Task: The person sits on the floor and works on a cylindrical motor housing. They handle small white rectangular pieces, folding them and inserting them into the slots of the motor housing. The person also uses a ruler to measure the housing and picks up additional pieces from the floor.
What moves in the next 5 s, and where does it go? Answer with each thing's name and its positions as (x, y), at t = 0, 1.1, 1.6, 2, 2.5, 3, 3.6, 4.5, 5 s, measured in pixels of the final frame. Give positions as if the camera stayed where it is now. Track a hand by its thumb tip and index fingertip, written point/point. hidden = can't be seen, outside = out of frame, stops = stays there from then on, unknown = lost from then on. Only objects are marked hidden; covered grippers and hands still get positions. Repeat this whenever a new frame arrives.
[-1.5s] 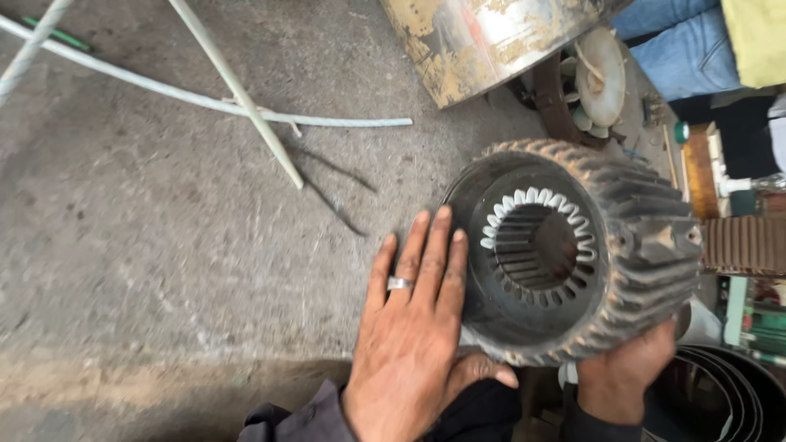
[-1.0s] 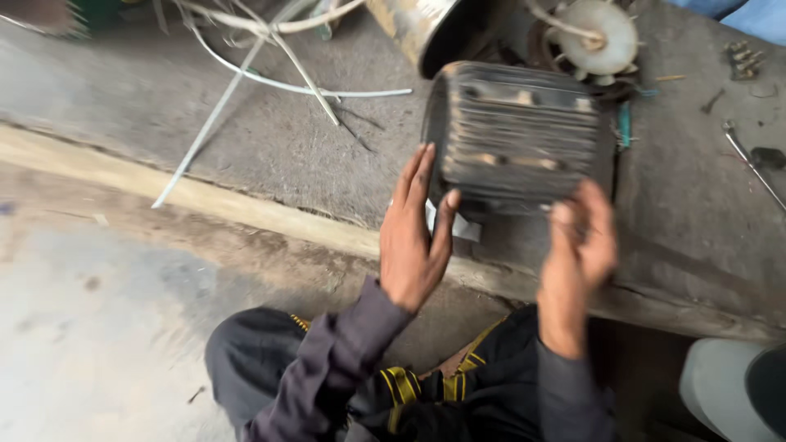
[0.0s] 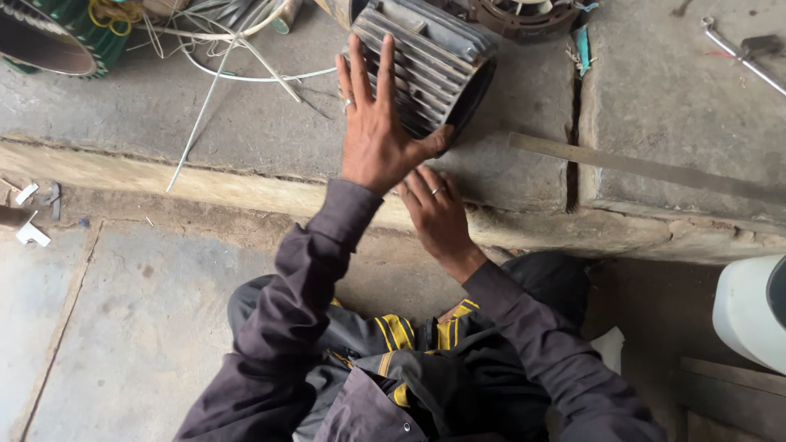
finned grey motor housing: (424, 71) (427, 61) (419, 55) (422, 57) (458, 48) (521, 23) (454, 42) (412, 92) (460, 86)
left hand: (449, 133)/(381, 36) (415, 68)/(352, 29) (400, 67)/(340, 31) (381, 100)/(342, 67) (456, 35)/outside (504, 7)/outside (446, 75)/(393, 6) (408, 113)/(347, 39) (355, 194)/(346, 162)
right hand: (406, 197)/(402, 178) (472, 88)/(491, 42) (475, 77)/(488, 31) (507, 69)/(491, 8) (511, 53)/(524, 18) (553, 43)/(555, 22) (541, 55)/(540, 16) (477, 85)/(487, 28) (499, 246)/(495, 238)

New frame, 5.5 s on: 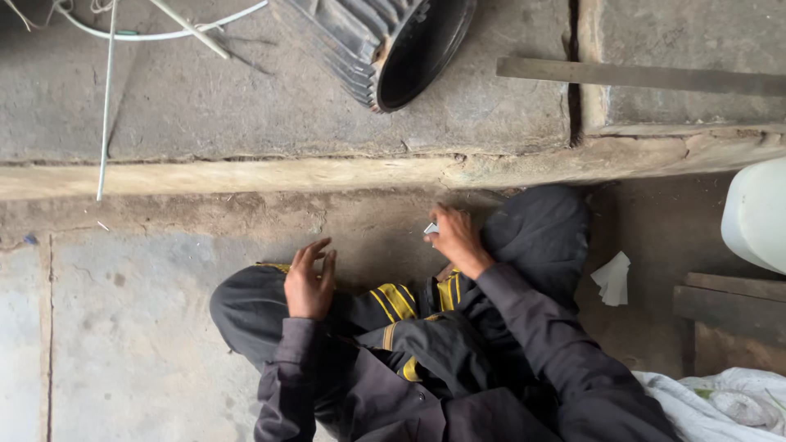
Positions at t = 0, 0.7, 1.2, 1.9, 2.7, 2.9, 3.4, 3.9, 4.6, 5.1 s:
white insulation paper strip: (431, 228) (409, 240) (439, 249) (431, 254) (448, 253) (451, 255) (435, 260) (439, 248) (459, 241) (447, 243)
left hand: (334, 256)/(328, 242) (401, 245)/(401, 237) (415, 260)/(414, 236) (421, 266)/(420, 247) (425, 259)/(427, 246) (428, 262)/(431, 249) (427, 259)/(428, 245) (429, 258)/(430, 246) (432, 259)/(427, 234) (438, 260)/(434, 247)
right hand: (425, 236)/(432, 217) (417, 243)/(412, 235) (432, 260)/(433, 235) (435, 265)/(444, 259) (441, 279)/(450, 242) (443, 265)/(450, 244) (438, 279)/(448, 248) (448, 267)/(456, 246) (453, 261)/(459, 229) (458, 265)/(463, 241)

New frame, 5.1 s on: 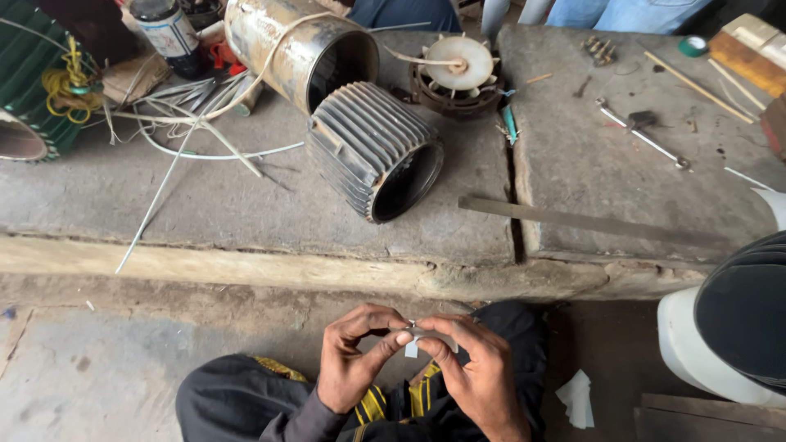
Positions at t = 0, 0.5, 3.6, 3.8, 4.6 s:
finned grey motor housing: (375, 151) (375, 151) (342, 173) stops
white insulation paper strip: (415, 328) (438, 317) hidden (406, 200) (405, 200)
left hand: (407, 339)/(405, 328) (411, 316)/(409, 307) (382, 128)/(379, 124) stops
right hand: (422, 342)/(427, 323) (424, 323)/(431, 296) (398, 196)/(403, 188) (397, 196)/(405, 189) (403, 200)/(410, 194)

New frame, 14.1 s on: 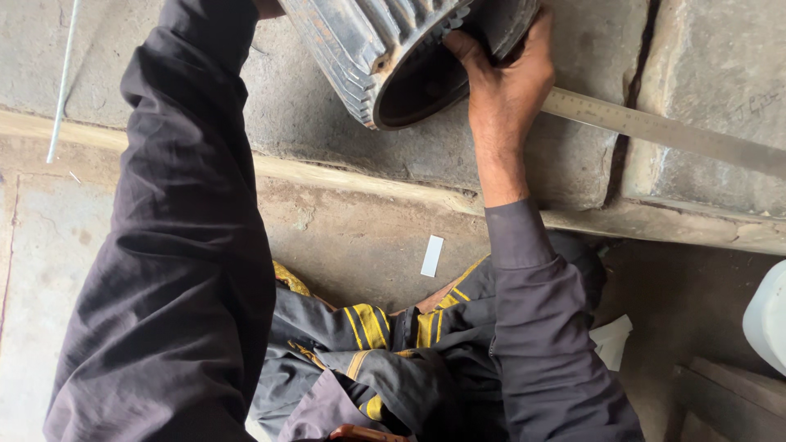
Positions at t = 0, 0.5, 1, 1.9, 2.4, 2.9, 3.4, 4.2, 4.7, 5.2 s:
finned grey motor housing: (411, 43) (402, 47) (400, 101) stops
white insulation paper strip: (432, 255) (432, 255) (432, 255) (420, 262) (419, 314) (424, 321) (408, 328) (386, 349) (385, 349) (417, 360)
right hand: (449, 36)/(500, 3) (444, 41)/(496, 9) (452, 167)/(513, 139) (424, 256)/(424, 251) (426, 320)/(425, 308) (433, 332)/(431, 307) (406, 338)/(406, 320) (387, 362)/(391, 347) (394, 358)/(403, 344) (404, 371)/(418, 341)

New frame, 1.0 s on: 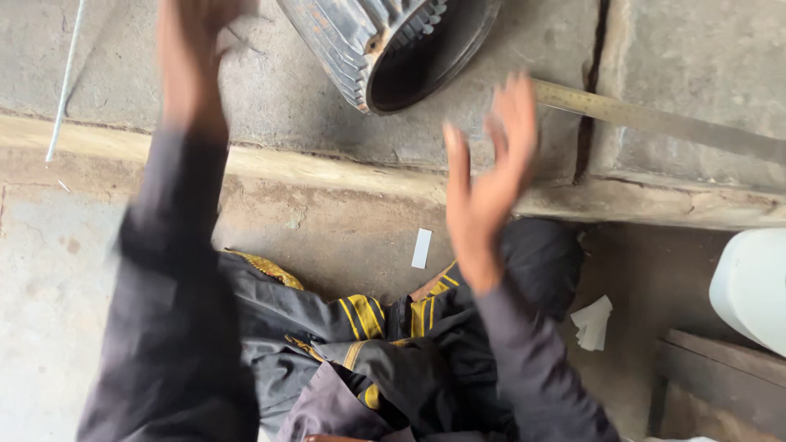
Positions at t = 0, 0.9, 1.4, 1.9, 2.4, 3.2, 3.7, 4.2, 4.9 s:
white insulation paper strip: (421, 248) (416, 245) (417, 286) (423, 292) (409, 296) (390, 308) (390, 308) (420, 316) (417, 326)
right hand: (446, 139)/(500, 109) (420, 241)/(419, 236) (425, 293)/(423, 282) (432, 302)/(429, 281) (407, 307)/(406, 291) (391, 321)/(395, 305) (398, 317)/(406, 303) (408, 328)/(420, 299) (400, 335)/(410, 307)

